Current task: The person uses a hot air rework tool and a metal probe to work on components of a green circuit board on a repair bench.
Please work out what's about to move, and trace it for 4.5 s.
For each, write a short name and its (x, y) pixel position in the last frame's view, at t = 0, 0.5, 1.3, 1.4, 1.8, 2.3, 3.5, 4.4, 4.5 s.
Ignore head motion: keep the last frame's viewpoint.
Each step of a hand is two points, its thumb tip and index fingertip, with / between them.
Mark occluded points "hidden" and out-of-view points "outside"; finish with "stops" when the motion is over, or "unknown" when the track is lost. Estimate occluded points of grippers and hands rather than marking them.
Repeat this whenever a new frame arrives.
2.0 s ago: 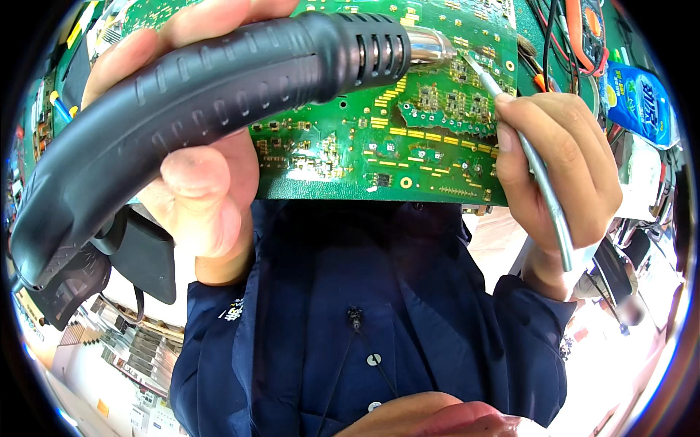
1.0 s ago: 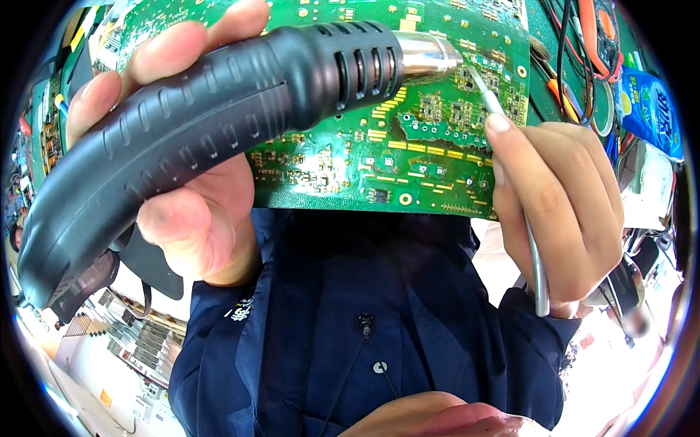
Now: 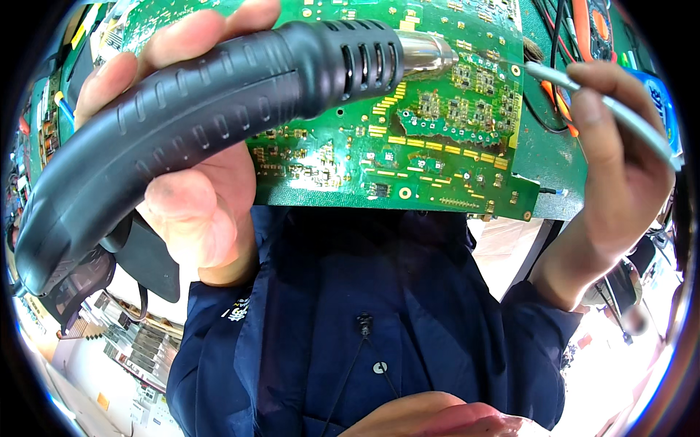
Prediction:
black hot air gun: (208, 101) (213, 114) hidden hidden hidden (203, 95) (190, 95) (184, 96) (187, 90)
silver metal probe knife: (607, 102) (497, 15) (488, 15) (490, 16) (493, 15) (606, 91) (572, 49) (532, 11) (532, 11)
left hand: (115, 222)/(90, 80) (127, 230)/(93, 80) unknown
right hand: (583, 89)/(572, 60) outside outside outside outside/(493, 2) (572, 65)/(552, 38) (569, 54)/(540, 28) (537, 14)/(520, 7) (533, 11)/(516, 4)

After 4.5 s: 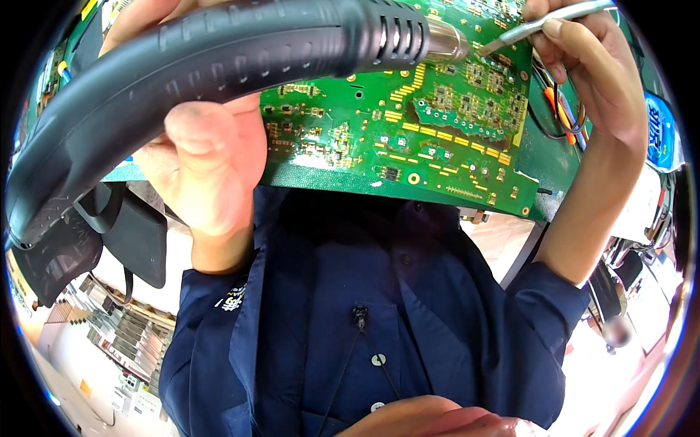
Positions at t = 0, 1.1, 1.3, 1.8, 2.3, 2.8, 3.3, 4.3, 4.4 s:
black hot air gun: (211, 52) (204, 57) (200, 52) (218, 57) (215, 51) (210, 56) (205, 55) (186, 55) (186, 55)
silver metal probe knife: (545, 23) (571, 155) (549, 159) (535, 160) (523, 152) (553, 159) (518, 162) (608, 95) (603, 87)
left hand: (115, 154)/(130, 4) (160, 177)/outside (177, 191)/(140, 0) (183, 217)/outside (177, 209)/outside (202, 186)/outside (181, 222)/(133, 4) (143, 154)/outside (142, 157)/outside
right hand: (546, 24)/(530, 15) (555, 144)/(543, 108) (536, 146)/(527, 115) (524, 137)/(515, 109) (519, 149)/(500, 110) (536, 130)/(531, 100) (508, 138)/(504, 113) (589, 67)/(564, 47) (584, 63)/(561, 45)

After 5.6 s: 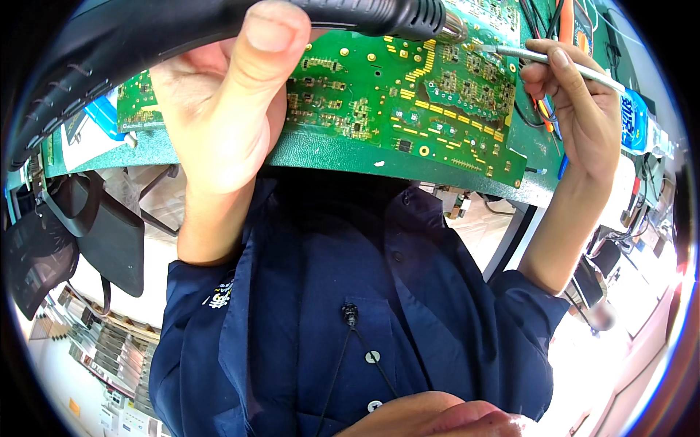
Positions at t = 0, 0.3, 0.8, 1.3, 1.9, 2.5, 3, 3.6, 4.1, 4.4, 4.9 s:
black hot air gun: (224, 14) (218, 17) (217, 24) (217, 21) (216, 25) (211, 29) (215, 25) (227, 13) (247, 2) (250, 13) (255, 19)
silver metal probe knife: (556, 62) (555, 100) (492, 132) (488, 138) (470, 133) (507, 135) (502, 138) (534, 136) (517, 139) (502, 149) (496, 143)
left hand: (225, 68)/outside (208, 105)/outside (195, 101)/outside (207, 114)/outside (207, 99)/outside (180, 71)/outside (189, 110)/outside (180, 138)/outside (170, 87)/outside (128, 95)/outside (121, 95)/outside
right hand: (558, 55)/(530, 40) (543, 85)/(530, 63) (487, 115)/(481, 92) (485, 116)/(478, 92) (470, 114)/(463, 78) (491, 107)/(497, 87) (485, 114)/(491, 93) (514, 116)/(524, 91) (506, 112)/(504, 89) (496, 136)/(488, 99) (486, 148)/(481, 108)

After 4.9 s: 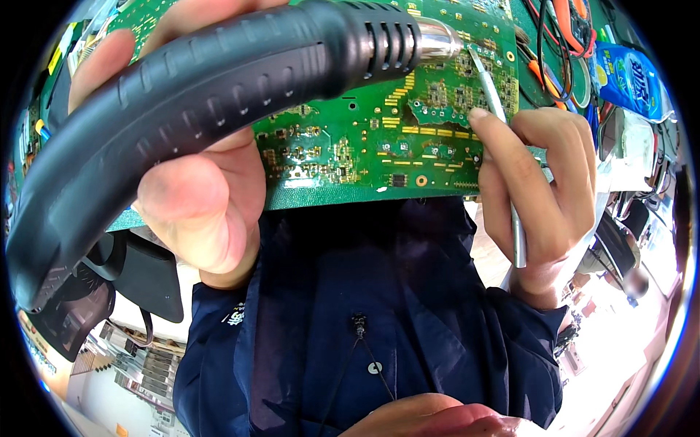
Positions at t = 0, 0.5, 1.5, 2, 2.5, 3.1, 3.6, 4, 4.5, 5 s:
black hot air gun: (202, 85) (199, 76) (165, 96) (164, 78) (183, 85) (194, 95) (189, 93) (187, 89) (192, 80) (186, 80)
silver metal probe knife: (505, 151) (500, 153) (582, 163) (613, 135) (596, 85) (629, 145) (538, 1) outside outside (449, 2)
left hand: (104, 215)/(87, 70) (103, 202)/(92, 58) (118, 163)/(116, 27) (124, 151)/(117, 27) (116, 168)/(111, 33) (104, 227)/(80, 86) (101, 244)/(78, 89) (99, 236)/(84, 81) (94, 220)/(89, 69) (95, 219)/(85, 78)
right hand: (496, 154)/(483, 116) (490, 153)/(480, 113) (556, 124)/(581, 92) (629, 148)/(627, 116) (603, 90)/(576, 65) (641, 118)/(630, 67) outside outside outside outside

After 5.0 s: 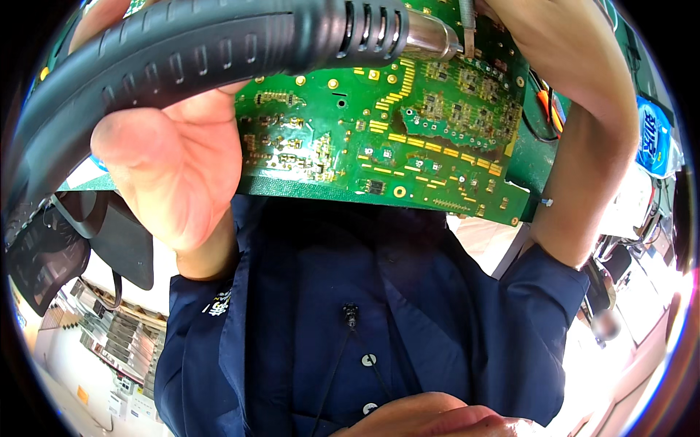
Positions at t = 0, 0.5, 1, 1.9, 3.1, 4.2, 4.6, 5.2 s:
black hot air gun: (180, 51) (180, 50) (171, 51) (173, 51) (173, 49) (159, 62) (164, 61) (159, 66)
silver metal probe knife: (467, 14) (470, 14) (478, 15) (540, 15) (549, 29) (473, 5) (460, 7) (460, 7)
left hand: (71, 181)/(86, 38) (94, 164)/(111, 41) (118, 131)/(141, 62) (116, 152)/(132, 72) (136, 130)/(162, 115) unknown
right hand: outside outside outside outside/(522, 3) outside/(539, 18) outside outside outside

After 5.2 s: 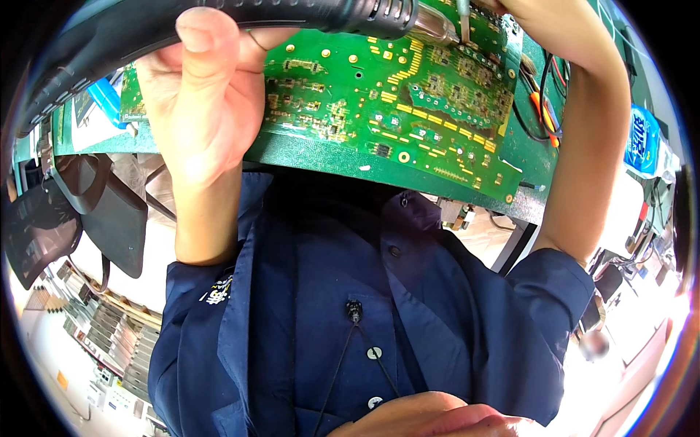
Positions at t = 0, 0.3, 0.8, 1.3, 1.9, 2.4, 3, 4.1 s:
silver metal probe knife: (463, 10) (471, 11) (567, 60) (577, 108) (571, 92) (552, 84) (556, 86) (546, 56)
left hand: (135, 58)/outside (139, 69)/outside (141, 76)/outside (131, 103)/outside (138, 122)/outside (131, 111)/outside (124, 106)/outside unknown
right hand: outside outside (523, 35)/(528, 55) (543, 53)/(530, 54) (535, 66)/(536, 52) (558, 76)/(535, 56) (555, 83)/(533, 54) (567, 57)/(536, 39)

